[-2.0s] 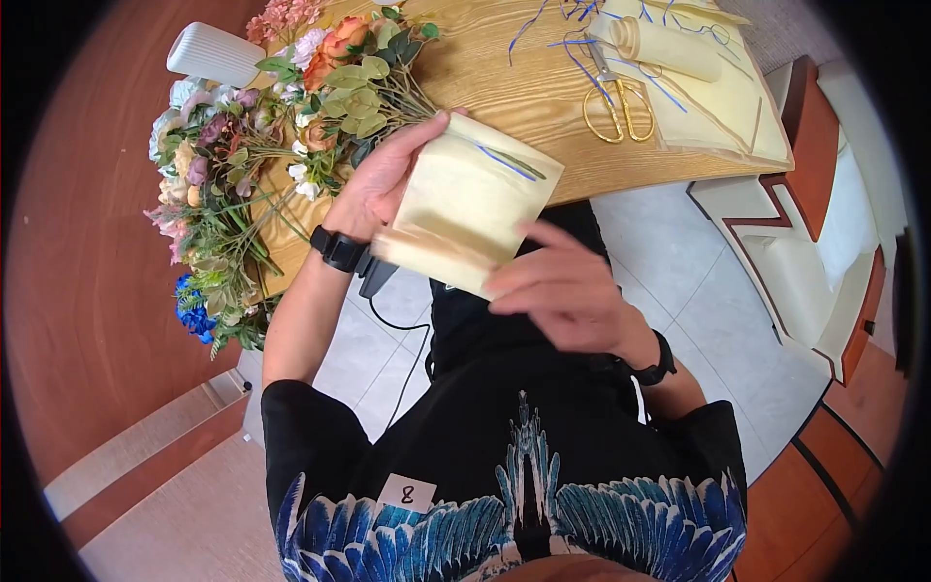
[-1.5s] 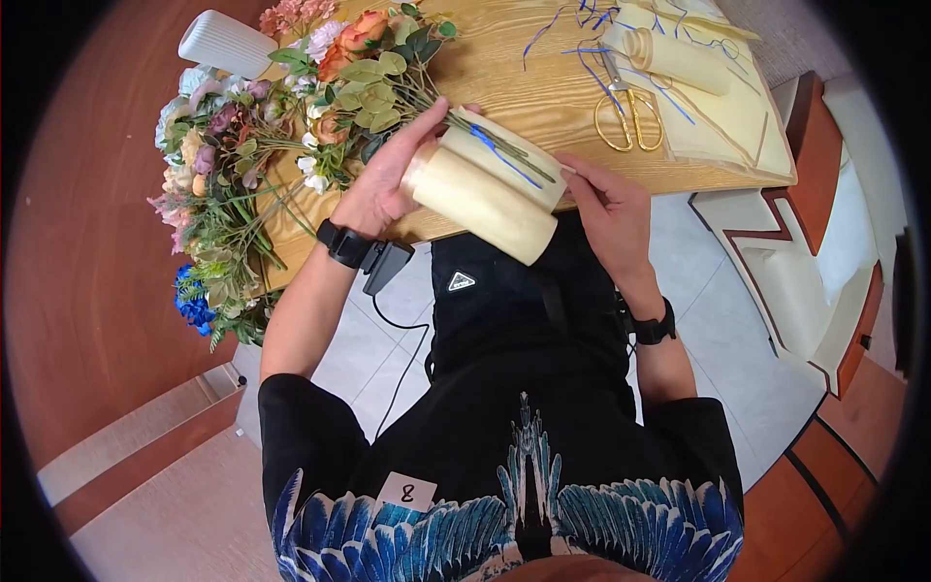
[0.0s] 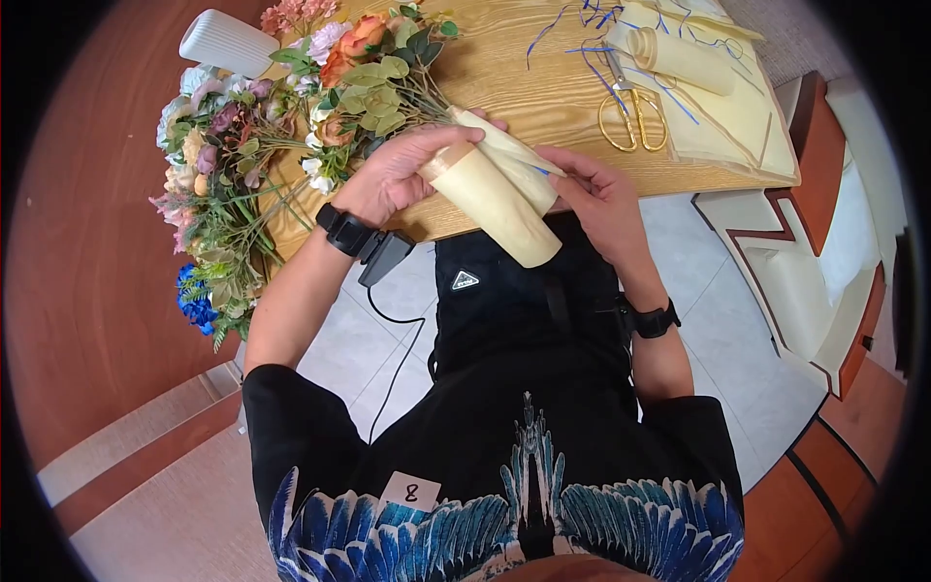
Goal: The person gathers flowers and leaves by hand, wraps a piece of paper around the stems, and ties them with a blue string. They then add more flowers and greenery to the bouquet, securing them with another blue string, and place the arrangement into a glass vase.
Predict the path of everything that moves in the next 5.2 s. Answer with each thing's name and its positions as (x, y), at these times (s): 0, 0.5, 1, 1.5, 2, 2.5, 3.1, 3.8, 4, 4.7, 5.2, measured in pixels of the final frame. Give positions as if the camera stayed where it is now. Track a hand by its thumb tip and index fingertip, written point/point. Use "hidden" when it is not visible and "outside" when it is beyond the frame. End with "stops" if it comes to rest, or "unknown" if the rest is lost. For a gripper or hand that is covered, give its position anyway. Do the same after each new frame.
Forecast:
pale yellow wrapping paper: (498, 186) (495, 186) (490, 179) (491, 175) (487, 169) (488, 172) (484, 173) (483, 172) (492, 175) (487, 183) (490, 188)
left hand: (479, 128)/(494, 125) (480, 128)/(497, 128) (465, 115)/(488, 113) (452, 109)/(483, 111) (441, 111)/(478, 108) (442, 114)/(463, 123) (439, 114)/(461, 123) (441, 106)/(475, 113) (446, 103)/(478, 112) (455, 125)/(473, 121) (464, 130)/(484, 127)
right hand: (557, 178)/(540, 152) (570, 178)/(555, 164) (565, 176)/(550, 157) (563, 173)/(545, 158) (554, 167)/(544, 171) (553, 179)/(538, 154) (561, 181)/(542, 160) (557, 184)/(533, 165) (558, 184)/(535, 167) (519, 152)/(523, 147) (507, 155)/(508, 144)

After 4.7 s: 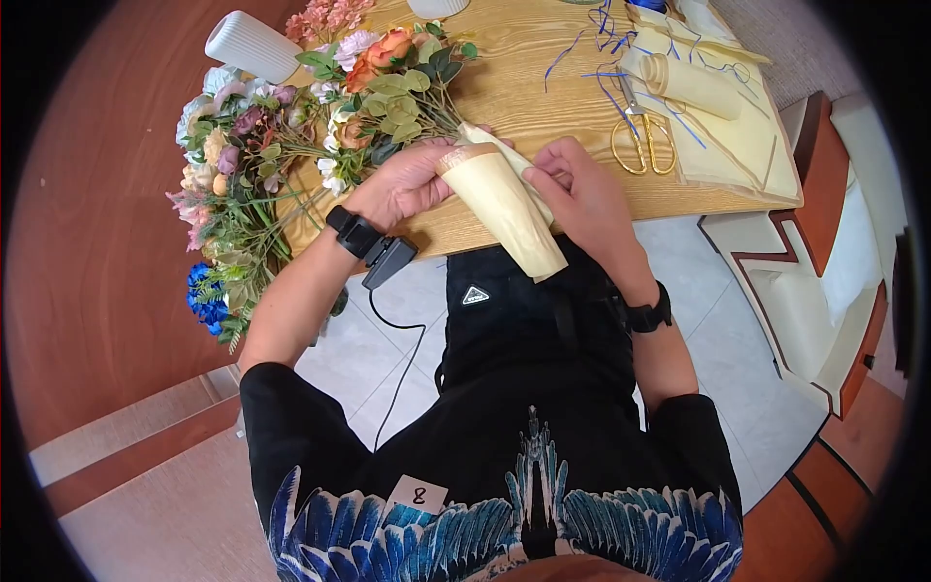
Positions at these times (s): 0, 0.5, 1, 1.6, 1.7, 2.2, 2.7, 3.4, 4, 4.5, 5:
bouquet of orange and pink flowers with leaves: (394, 96) (394, 98) (395, 100) (394, 98) (394, 97) (393, 97) (393, 96) (375, 62) (389, 58) (401, 61) (404, 76)
pale yellow wrapping paper: (503, 201) (506, 205) (510, 185) (497, 189) (511, 171) (537, 140) (538, 141) (525, 112) (541, 128) (533, 148) (532, 153)
left hand: (474, 143)/(492, 140) (484, 148)/(502, 146) (456, 145)/(480, 165) (479, 168)/(487, 159) (486, 164)/(495, 157) (487, 149)/(503, 147) (486, 150)/(502, 148) (467, 95)/(481, 90) (512, 83)/(492, 97) (520, 93)/(505, 108) (523, 115)/(515, 124)
right hand: (535, 172)/(539, 167) (523, 174)/(525, 164) (526, 186)/(525, 166) (520, 183)/(523, 168) (523, 188)/(524, 172) (549, 183)/(557, 135) (589, 145)/(578, 110) (573, 144)/(573, 136) (545, 184)/(553, 185) (539, 189)/(561, 198) (612, 141)/(612, 132)

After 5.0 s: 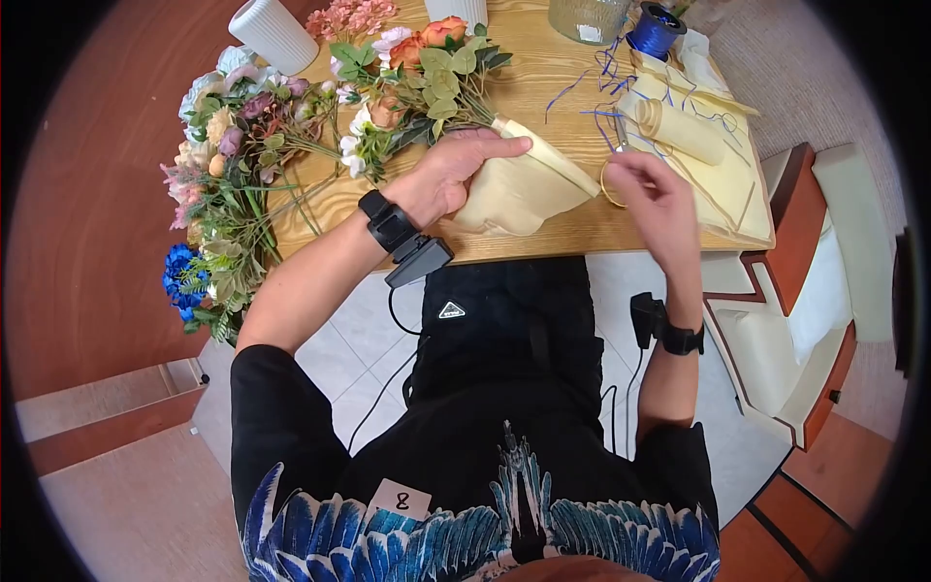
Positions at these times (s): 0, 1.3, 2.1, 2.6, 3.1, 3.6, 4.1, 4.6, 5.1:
bouquet of orange and pink flowers with leaves: (425, 87) (422, 95) (418, 96) (416, 92) (402, 69) (411, 70) (414, 70) (415, 80) (415, 84)
pale yellow wrapping paper: (531, 178) (532, 158) (546, 162) (547, 152) (530, 131) (548, 142) (534, 159) stops
left hand: (528, 141)/(519, 149) (477, 139)/(509, 154) (512, 164)/(522, 164) (511, 164)/(519, 160) (493, 119)/(505, 114) (509, 112)/(510, 111) (531, 122)/(510, 127) (525, 139)/(505, 146) (517, 143)/(503, 151)
right hand: (607, 174)/(607, 167) (545, 184)/(546, 159) (584, 165)/(568, 154) (606, 138)/(612, 126) (572, 163)/(560, 158) (547, 199)/(538, 186) (532, 199)/(547, 210) (574, 191)/(573, 219) (570, 174)/(568, 162)

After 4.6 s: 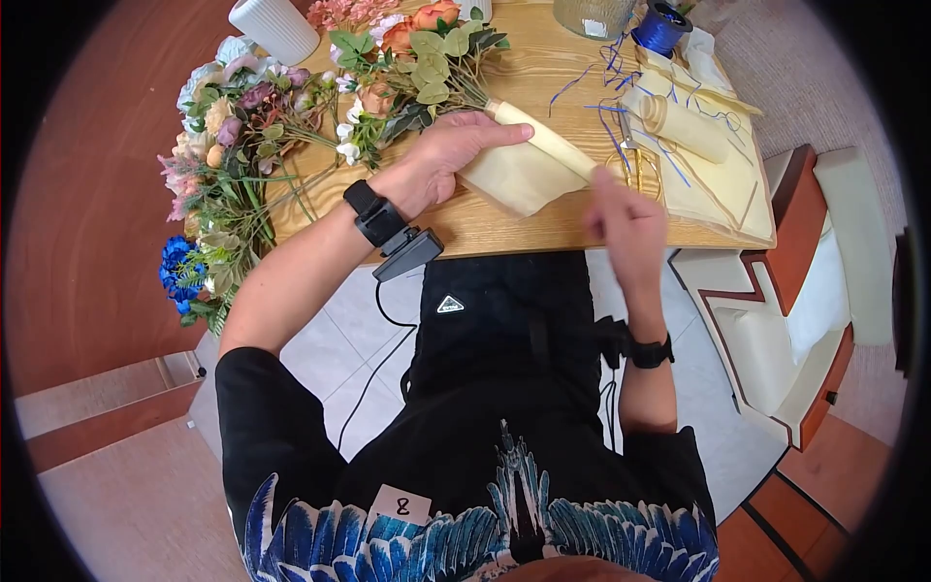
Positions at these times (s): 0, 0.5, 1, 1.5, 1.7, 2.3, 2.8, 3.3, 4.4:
pale yellow wrapping paper: (534, 160) (535, 158) (529, 162) (529, 139) (529, 139) (536, 148) (528, 141) (528, 148) (536, 153)
left hand: (529, 131)/(509, 138) (521, 135)/(506, 144) (488, 134)/(489, 138) (486, 137)/(503, 139) (497, 139)/(501, 147) (521, 139)/(527, 142) (506, 139)/(515, 131) (506, 139)/(507, 129) (514, 136)/(518, 136)
right hand: (579, 185)/(577, 214) (575, 167)/(572, 156) (571, 176)/(571, 165) (567, 182)/(561, 173) (569, 181)/(560, 171) (581, 158)/(576, 152) (573, 160)/(562, 149) (572, 182)/(549, 166) (573, 184)/(569, 158)

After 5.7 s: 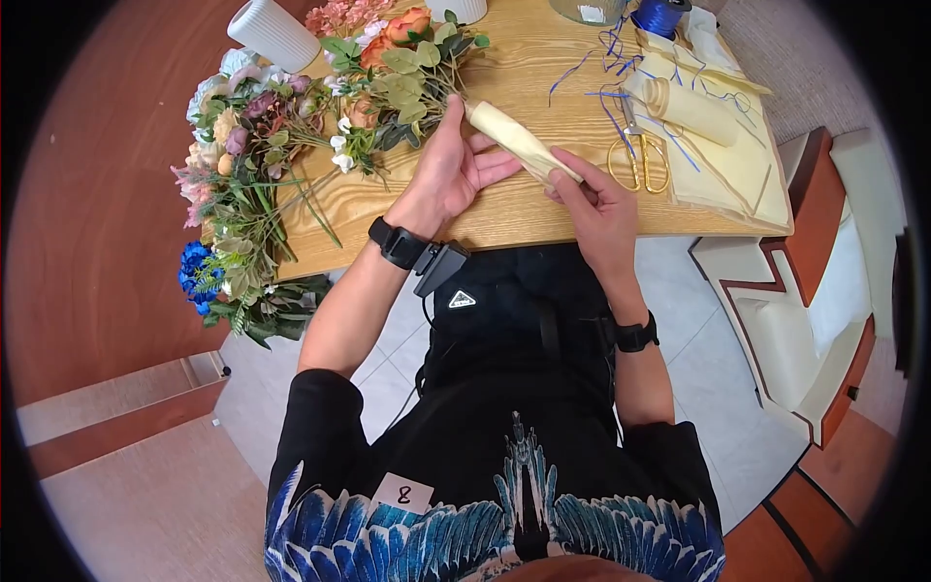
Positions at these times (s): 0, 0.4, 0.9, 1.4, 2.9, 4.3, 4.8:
left hand: (458, 98)/(497, 115) (456, 102)/(492, 112) (450, 103)/(482, 113) (460, 109)/(487, 115) (516, 150)/(525, 152) (511, 161)/(519, 156) (507, 163)/(515, 156)
right hand: (557, 176)/(555, 151) (556, 181)/(554, 155) (552, 175)/(553, 147) (578, 149)/(567, 127) (552, 168)/(553, 154) (693, 140)/(690, 131) (630, 86)/(626, 75)

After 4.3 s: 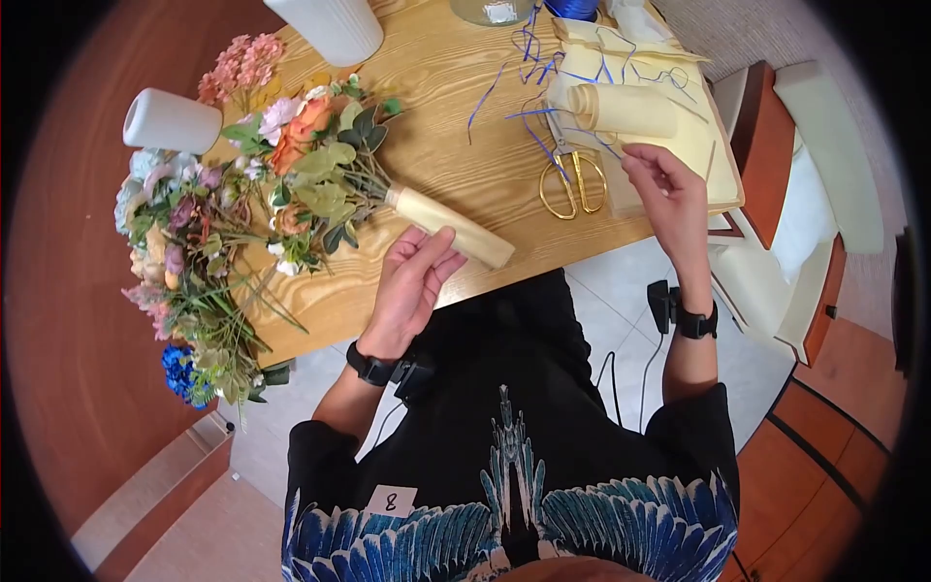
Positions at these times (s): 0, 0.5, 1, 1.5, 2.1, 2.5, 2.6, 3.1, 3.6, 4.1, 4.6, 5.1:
bouquet of orange and pink flowers with leaves: (323, 167) (321, 167) (317, 165) (315, 168) (314, 179) (318, 181) (317, 182) (319, 177) (317, 180) (315, 183) (310, 186) (306, 187)
piece of blue string: (543, 145) (543, 145) (539, 138) (570, 107) (631, 139) (470, 298) (451, 270) (434, 215) (443, 207) (451, 197) stops
left hand: (442, 233)/(449, 223) (438, 235)/(445, 222) (440, 232)/(449, 220) (440, 232)/(449, 219) (439, 230)/(448, 221) (439, 229)/(448, 219) (439, 230)/(448, 221) (432, 223)/(449, 216) (423, 217)/(448, 214) (429, 221)/(449, 216) stops
right hand: (629, 165)/(625, 152) (554, 108)/(549, 95) (541, 90)/(569, 96) (566, 71)/(569, 80) (628, 138)/(620, 133) (483, 265)/(481, 259) (465, 234)/(467, 227) (459, 212)/(466, 207) (459, 216)/(466, 210) (480, 172)/(483, 170) (493, 159)/(488, 161) (515, 150)/(500, 149)

